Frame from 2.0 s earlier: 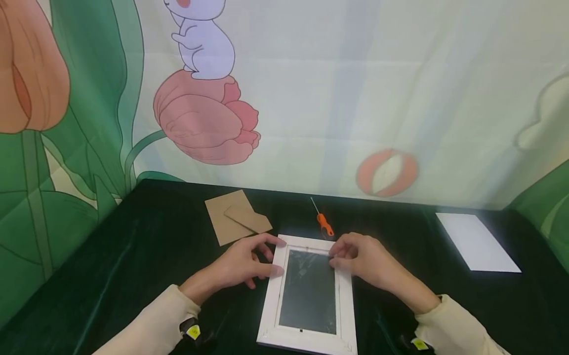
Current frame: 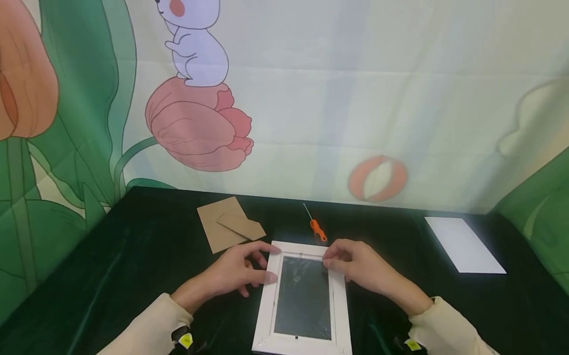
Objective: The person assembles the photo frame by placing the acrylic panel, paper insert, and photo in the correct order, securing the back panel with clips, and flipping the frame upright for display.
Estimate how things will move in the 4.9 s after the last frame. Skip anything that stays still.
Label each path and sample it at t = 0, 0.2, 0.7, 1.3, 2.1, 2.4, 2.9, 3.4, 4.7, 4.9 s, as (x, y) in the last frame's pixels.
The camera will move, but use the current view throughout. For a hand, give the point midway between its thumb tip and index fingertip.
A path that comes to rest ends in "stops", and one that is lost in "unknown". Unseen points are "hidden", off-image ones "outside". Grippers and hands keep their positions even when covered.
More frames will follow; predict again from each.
right hand: (321, 255) (320, 255) (313, 242) (292, 219) (277, 199) (277, 198) (283, 197) (299, 200) (353, 195) (366, 190)

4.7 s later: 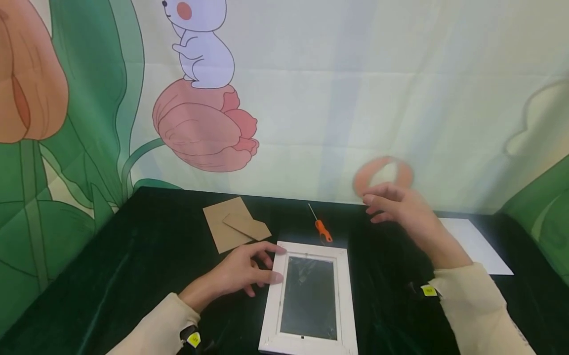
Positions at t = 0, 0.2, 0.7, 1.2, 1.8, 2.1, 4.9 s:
right hand: (358, 196) (371, 191) (408, 183) (436, 186) (461, 194) (468, 201) unknown

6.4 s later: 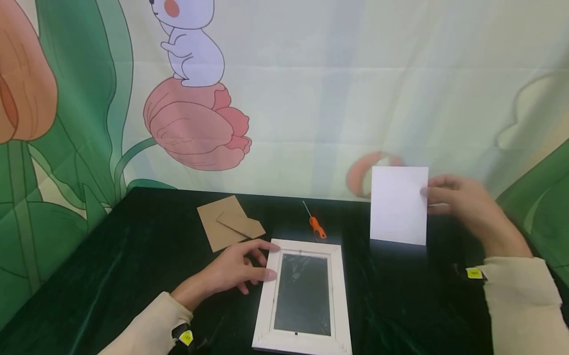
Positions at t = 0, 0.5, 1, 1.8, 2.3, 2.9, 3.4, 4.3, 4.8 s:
white paper sheet: (399, 205) (381, 206) (365, 210) (344, 223) (334, 234) (326, 244) (321, 251) (306, 265) (305, 280)
right hand: (409, 187) (394, 188) (379, 191) (356, 200) (344, 207) (335, 215) (330, 220) (321, 231) (318, 243)

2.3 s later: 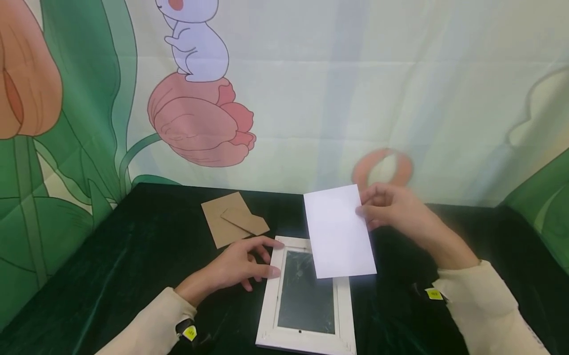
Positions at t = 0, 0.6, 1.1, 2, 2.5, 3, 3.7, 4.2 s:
white paper sheet: (339, 232) (330, 242) (326, 249) (311, 262) (309, 278) (307, 288) stops
right hand: (350, 205) (340, 212) (335, 218) (325, 228) (322, 241) (320, 247) stops

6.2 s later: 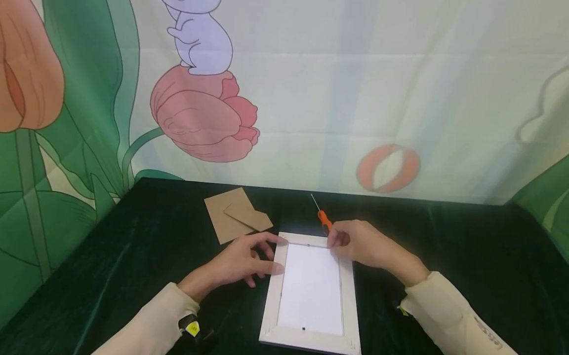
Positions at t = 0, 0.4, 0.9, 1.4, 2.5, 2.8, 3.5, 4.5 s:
right hand: (326, 243) (326, 244) (326, 244) (326, 244) (326, 242) (329, 239) (339, 244) (338, 247)

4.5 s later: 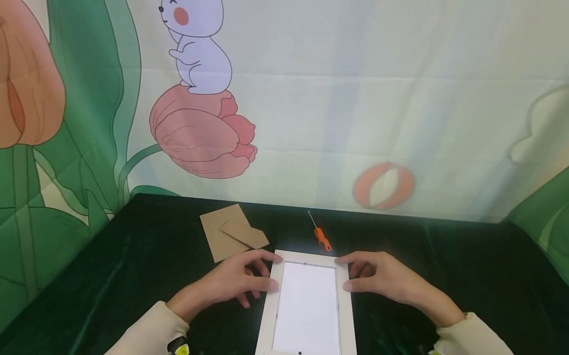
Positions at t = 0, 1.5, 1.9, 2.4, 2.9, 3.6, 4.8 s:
brown backing board with stand: (229, 233) (229, 232) (229, 232) (229, 232) (229, 231) (229, 232) (240, 216)
left hand: (280, 263) (213, 221) (218, 225) (218, 225) (217, 217) (214, 218) (223, 195)

